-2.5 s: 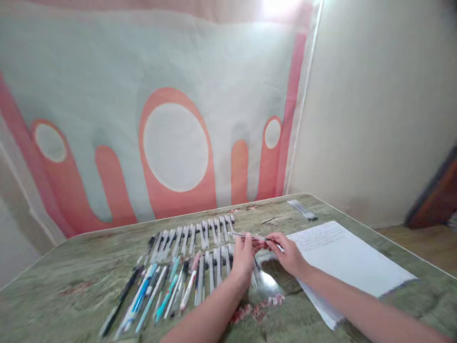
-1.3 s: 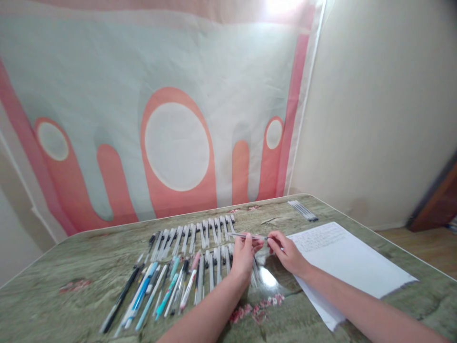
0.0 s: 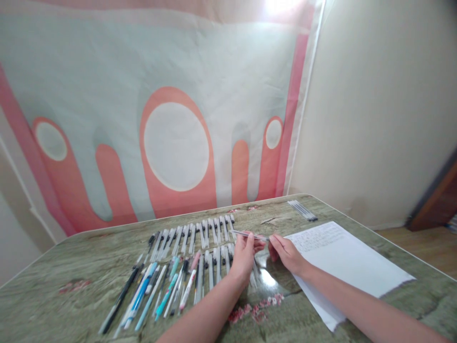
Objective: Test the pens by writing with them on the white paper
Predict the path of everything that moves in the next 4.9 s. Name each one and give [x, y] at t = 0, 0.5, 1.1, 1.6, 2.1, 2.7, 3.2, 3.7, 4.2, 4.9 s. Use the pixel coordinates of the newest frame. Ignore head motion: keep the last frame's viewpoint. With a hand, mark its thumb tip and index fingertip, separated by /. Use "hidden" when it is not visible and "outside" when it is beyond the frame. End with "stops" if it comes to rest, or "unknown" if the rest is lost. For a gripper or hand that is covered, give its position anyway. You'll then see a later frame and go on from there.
clear gel pen with black end: [251, 235] [252, 235] [254, 234] [288, 228] [318, 236] [322, 238] stops
left hand: [253, 234]/[252, 235] [254, 233]/[252, 235] [254, 231]/[256, 236] [290, 265]/[293, 264] [306, 300]/[301, 275] stops
right hand: [272, 239]/[271, 252] [273, 239]/[273, 251] [275, 236]/[270, 243] [280, 226]/[273, 221] [305, 241]/[307, 246] [310, 244]/[313, 249] [309, 244]/[312, 249] [310, 245]/[312, 249] [311, 245]/[314, 249] [310, 241]/[312, 247]

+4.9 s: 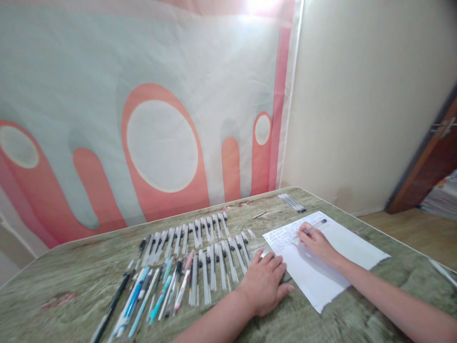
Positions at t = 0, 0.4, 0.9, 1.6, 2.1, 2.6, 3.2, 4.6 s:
clear gel pen with black end: [311, 228] [290, 239] [258, 243] [263, 234] [266, 245] [277, 246] [280, 232] [279, 233]
left hand: [295, 290]/[291, 267] [265, 252]/[266, 247] [242, 235]/[243, 230] [251, 233]/[253, 235] [254, 235]/[255, 241] [250, 233]/[252, 239] stops
right hand: [299, 232]/[301, 238] [279, 237]/[275, 235] [253, 236]/[248, 235] [256, 231]/[255, 225] [259, 236]/[260, 234] [263, 237]/[257, 226] [262, 233]/[261, 235] [261, 236]/[261, 238]

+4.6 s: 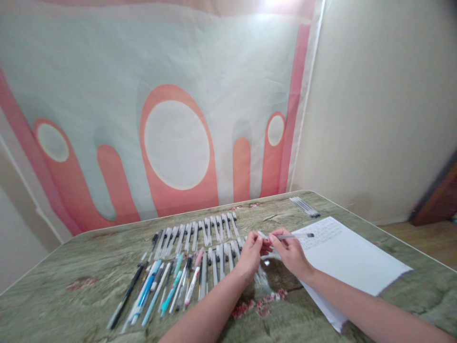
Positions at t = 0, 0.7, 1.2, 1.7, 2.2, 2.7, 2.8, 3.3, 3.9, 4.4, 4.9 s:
clear gel pen with black end: [292, 236] [280, 240] [272, 251] [278, 250] [290, 251] [293, 243] [292, 243] [288, 242] [281, 251] [254, 236] [256, 239]
translucent pen cap: [262, 235] [260, 235] [255, 234] [261, 235] [259, 233] [257, 233] [261, 234] [265, 237] [258, 237] [241, 226] [242, 227]
left hand: [263, 234]/[263, 241] [252, 230]/[254, 233] [252, 231]/[252, 233] [264, 235]/[263, 238] [257, 232]/[256, 236] [256, 231]/[254, 236] [258, 233]/[256, 237] [270, 240]/[260, 236] [266, 237]/[256, 235] [249, 227]/[238, 224] [255, 230]/[239, 226]
right hand: [273, 238]/[272, 240] [270, 234]/[265, 228] [266, 245]/[258, 239] [272, 243]/[265, 238] [279, 238]/[272, 227] [284, 233]/[278, 239] [283, 233]/[278, 240] [280, 234]/[276, 240] [270, 246]/[268, 238] [269, 251]/[260, 243] [269, 254]/[261, 253]

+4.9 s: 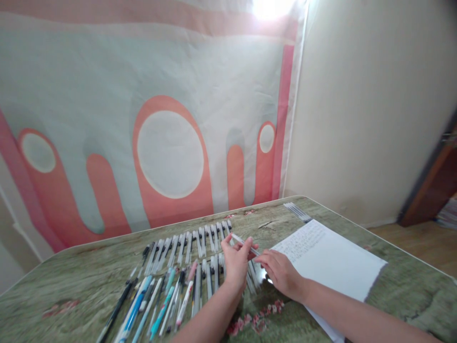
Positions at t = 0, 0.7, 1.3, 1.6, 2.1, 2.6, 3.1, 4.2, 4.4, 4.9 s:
clear gel pen with black end: [251, 249] [250, 247] [245, 248] [242, 245] [282, 214] [290, 212] [290, 212] [293, 218] stops
translucent pen cap: [236, 237] [236, 235] [234, 236] [228, 231] [270, 206] [283, 206] [284, 207] hidden hidden hidden
left hand: [249, 239]/[233, 235] [250, 238]/[234, 234] [246, 239]/[232, 234] [239, 234]/[225, 228] [290, 288]/[285, 264] [303, 310]/[289, 274] [305, 311]/[288, 274] [237, 264]/[244, 252] [238, 265]/[244, 253] [239, 267]/[247, 257]
right hand: [264, 265]/[256, 264] [266, 265]/[257, 262] [263, 266]/[254, 263] [259, 261]/[250, 250] [292, 220]/[292, 223] [301, 218]/[299, 221] [302, 219]/[304, 220] [272, 248]/[273, 246] [253, 264]/[256, 262] [264, 269]/[261, 262]

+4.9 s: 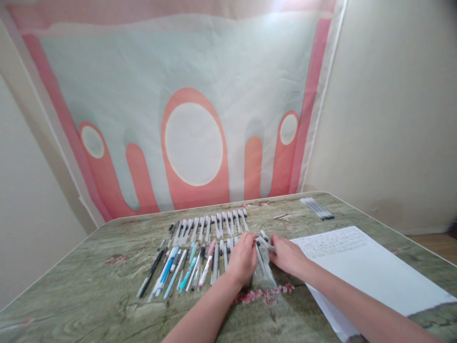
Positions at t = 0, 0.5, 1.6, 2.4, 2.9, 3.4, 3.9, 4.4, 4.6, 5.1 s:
clear gel pen with black end: [265, 244] [264, 242] [253, 234] [230, 227] [258, 240] [252, 232] stops
thin pen refill: hidden hidden [264, 243] [255, 236] [271, 240] hidden hidden hidden hidden hidden
small black pen end plug: [263, 241] [263, 241] [263, 241] [263, 241] [266, 240] [268, 239] [268, 240] [270, 229] stops
left hand: [253, 247]/[261, 239] [254, 244]/[258, 237] [255, 235]/[258, 237] [230, 225]/[232, 227] [260, 238]/[261, 240] [247, 233]/[247, 232] stops
right hand: [276, 252]/[273, 247] [278, 254]/[276, 250] [260, 244]/[259, 249] [265, 241]/[261, 244] [289, 223]/[275, 222] [269, 239]/[270, 236] [268, 239]/[272, 242] [273, 234]/[273, 231] [272, 234]/[271, 232] [273, 236]/[268, 233]

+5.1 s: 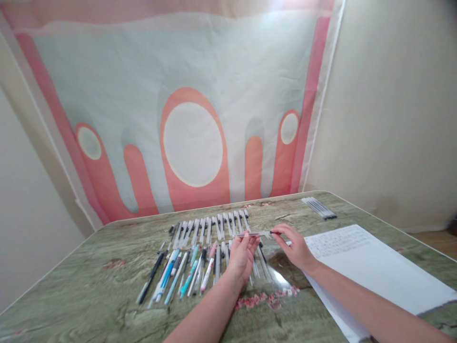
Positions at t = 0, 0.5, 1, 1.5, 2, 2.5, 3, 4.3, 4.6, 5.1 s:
clear gel pen with black end: [253, 233] [254, 234] [254, 235] [256, 236] [255, 236] [256, 235] [259, 234] [273, 240] [292, 217] [313, 230]
small black pen end plug: [271, 232] [271, 234] [271, 235] hidden hidden hidden hidden [291, 247] [307, 217] [330, 224]
left hand: [249, 234]/[247, 234] [250, 233]/[248, 234] [249, 233]/[248, 234] [251, 235]/[251, 235] [251, 234]/[250, 235] [252, 233]/[251, 234] [252, 233]/[252, 233] [267, 237]/[272, 235] [321, 307]/[327, 281] [323, 311]/[320, 283]
right hand: [277, 237]/[272, 234] [277, 237]/[272, 235] [276, 237]/[273, 236] [276, 236]/[277, 248] [275, 237]/[276, 247] [277, 236]/[276, 248] [276, 235]/[275, 246] [272, 243]/[262, 233] [285, 217]/[279, 218] [298, 231]/[298, 234]

